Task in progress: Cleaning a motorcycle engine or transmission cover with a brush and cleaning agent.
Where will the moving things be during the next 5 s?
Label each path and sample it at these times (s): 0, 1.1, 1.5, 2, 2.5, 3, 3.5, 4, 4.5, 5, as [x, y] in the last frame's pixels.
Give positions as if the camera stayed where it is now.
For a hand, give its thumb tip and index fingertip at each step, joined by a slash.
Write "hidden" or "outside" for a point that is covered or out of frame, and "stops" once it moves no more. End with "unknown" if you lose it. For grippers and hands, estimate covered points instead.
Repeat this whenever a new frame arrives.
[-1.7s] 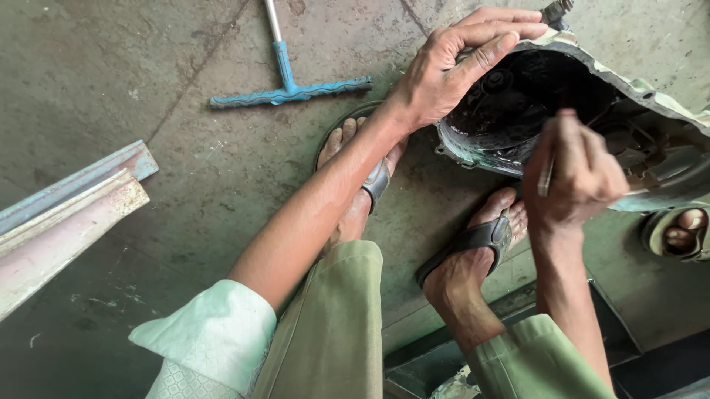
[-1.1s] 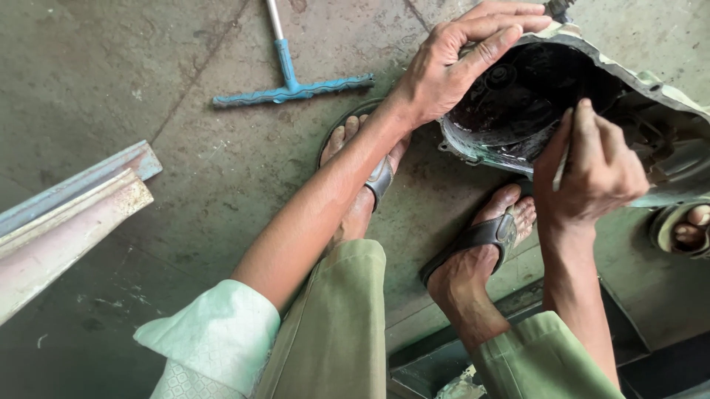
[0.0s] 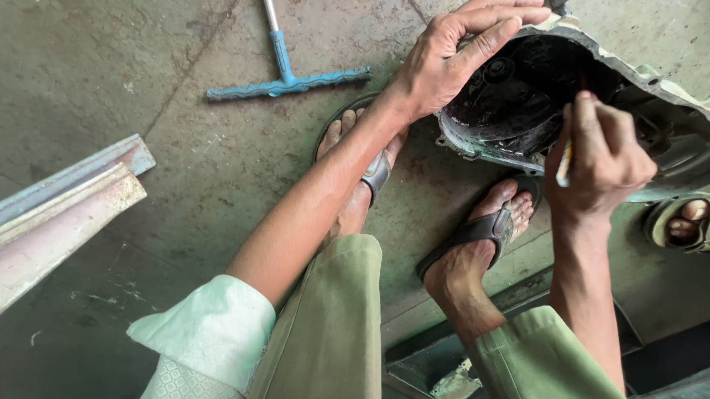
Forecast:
orange-handled flat brush: [571, 139] [563, 142] [572, 137] [562, 135] [569, 149] [618, 159] [597, 161] [578, 184] [583, 179] [552, 185]
right hand: [580, 107]/[584, 92] [557, 133]/[560, 122] [568, 124]/[572, 105] [558, 125]/[563, 106] [557, 120]/[566, 105] [613, 145]/[630, 142] [594, 137]/[603, 143] [577, 169]/[587, 163] [584, 161]/[593, 155] [545, 173]/[554, 164]

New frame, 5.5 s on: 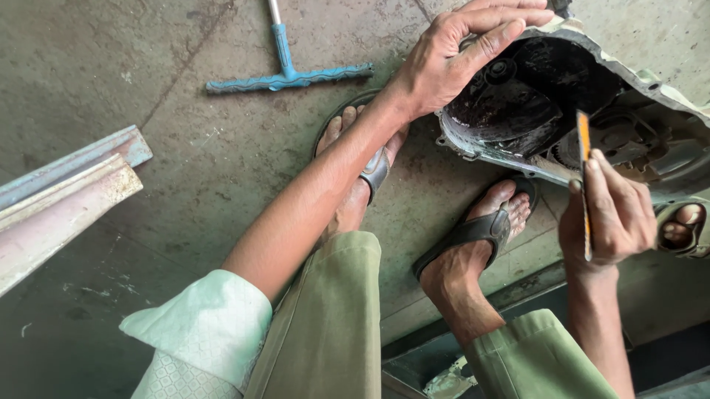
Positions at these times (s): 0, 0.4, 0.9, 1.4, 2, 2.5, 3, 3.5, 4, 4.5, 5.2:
orange-handled flat brush: [585, 177] [611, 181] [633, 165] [623, 162] [529, 191] [525, 204] [539, 200] [558, 152] [545, 169] [547, 190] [539, 189]
metal engine transmission cover: [592, 114] [598, 114] [597, 115] [595, 117] [626, 114] [625, 113] [619, 115] [603, 118] [602, 119] [605, 122] [609, 118]
right hand: [576, 170]/[591, 155] [601, 167]/[600, 167] [624, 159]/[621, 154] [613, 145]/[635, 149] [542, 167]/[542, 164] [518, 172]/[522, 163] [537, 179]/[540, 173] [521, 161]/[514, 140] [534, 172]/[535, 153] [513, 173]/[514, 157] [525, 187]/[528, 161]

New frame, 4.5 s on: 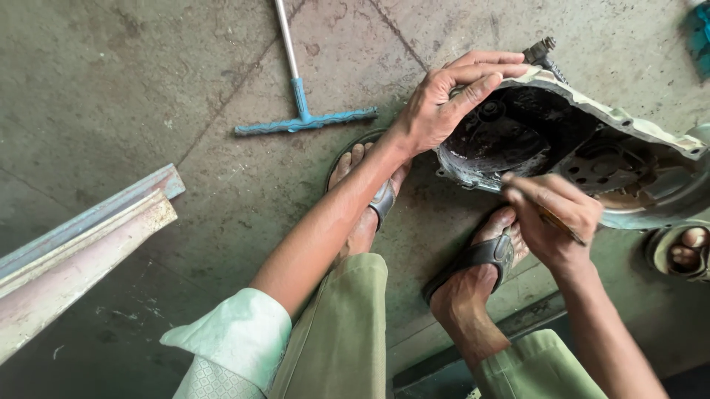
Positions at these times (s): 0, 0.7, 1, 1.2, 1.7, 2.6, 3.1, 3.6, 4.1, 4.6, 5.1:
orange-handled flat brush: [540, 211] [532, 210] [528, 214] [532, 215] [563, 216] [533, 217] [510, 218] [559, 206] [532, 211] [571, 214] [520, 221]
metal engine transmission cover: [582, 150] [586, 146] [581, 145] [582, 146] [588, 142] [596, 135] [593, 138] [593, 139] [595, 139] [591, 139] [584, 140]
right hand: [508, 196]/[508, 181] [520, 208]/[520, 185] [519, 217]/[517, 191] [510, 204]/[511, 189] [558, 195]/[553, 190] [525, 191]/[533, 193] [505, 194]/[511, 203] [559, 182]/[551, 197] [526, 182]/[526, 189] [564, 190]/[570, 178] [517, 194]/[519, 183]

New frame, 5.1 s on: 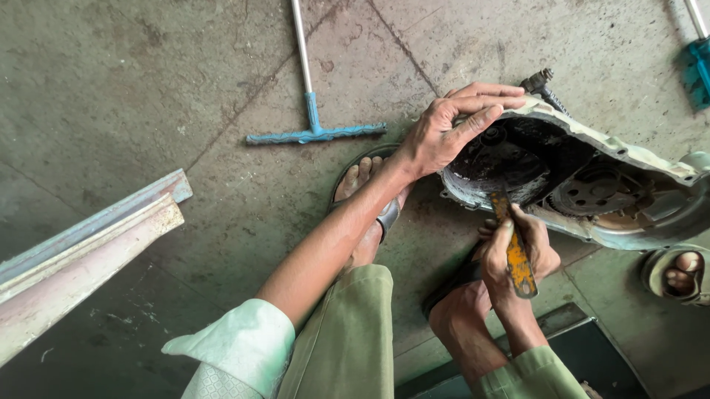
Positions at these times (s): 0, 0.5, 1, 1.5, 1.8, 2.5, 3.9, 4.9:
orange-handled flat brush: [514, 244] [515, 229] [558, 227] [579, 238] [555, 245] [610, 221] [614, 220] [580, 211]
metal engine transmission cover: [578, 173] [573, 176] [574, 175] [571, 180] [567, 180] [569, 182] [566, 181] [562, 180]
right hand: [511, 218]/[514, 207] [501, 211]/[506, 193] [524, 206]/[529, 204] [541, 212]/[548, 206] [526, 216]/[529, 211] [576, 218]/[597, 215] [600, 196]/[605, 194] [574, 180]/[582, 184]

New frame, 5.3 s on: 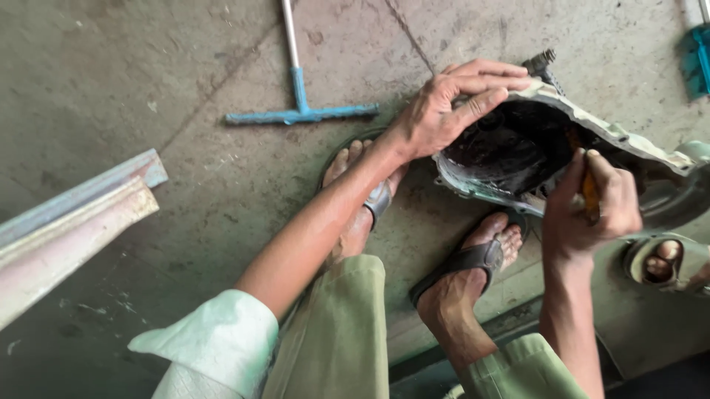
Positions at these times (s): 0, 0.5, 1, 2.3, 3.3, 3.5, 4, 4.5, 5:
orange-handled flat brush: [586, 177] [573, 183] [582, 184] [593, 193] [583, 189] [562, 174] [561, 183] [563, 183] [532, 178]
metal engine transmission cover: [577, 163] [591, 165] [586, 163] [595, 169] [590, 166] [594, 164] [590, 160] [592, 163] [582, 161]
right hand: [587, 156]/[591, 158] [575, 160]/[580, 162] [606, 178]/[614, 168] [612, 185]/[613, 182] [595, 182]/[598, 171] [556, 162]/[563, 154] [548, 165]/[553, 156] [553, 164]/[556, 150] [522, 159]/[525, 145]

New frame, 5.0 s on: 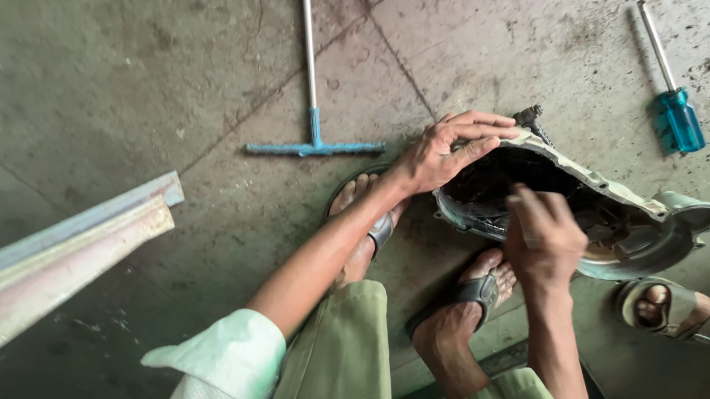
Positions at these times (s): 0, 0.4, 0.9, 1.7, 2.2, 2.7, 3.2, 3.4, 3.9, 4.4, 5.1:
orange-handled flat brush: [524, 216] [527, 209] [521, 214] [534, 213] [541, 223] [549, 218] [546, 197] [530, 215] [548, 214] [545, 195] [541, 200]
metal engine transmission cover: [568, 203] [560, 204] [561, 204] [560, 202] [556, 200] [554, 201] [554, 202] [557, 200] [556, 201] [556, 201] [563, 203]
right hand: [514, 199]/[517, 186] [519, 195]/[518, 185] [509, 196]/[512, 182] [523, 191]/[523, 182] [544, 216]/[547, 202] [552, 211]/[553, 197] [533, 193]/[530, 176] [528, 215]/[528, 199] [541, 210]/[541, 191] [534, 187]/[534, 183] [524, 179]/[522, 180]

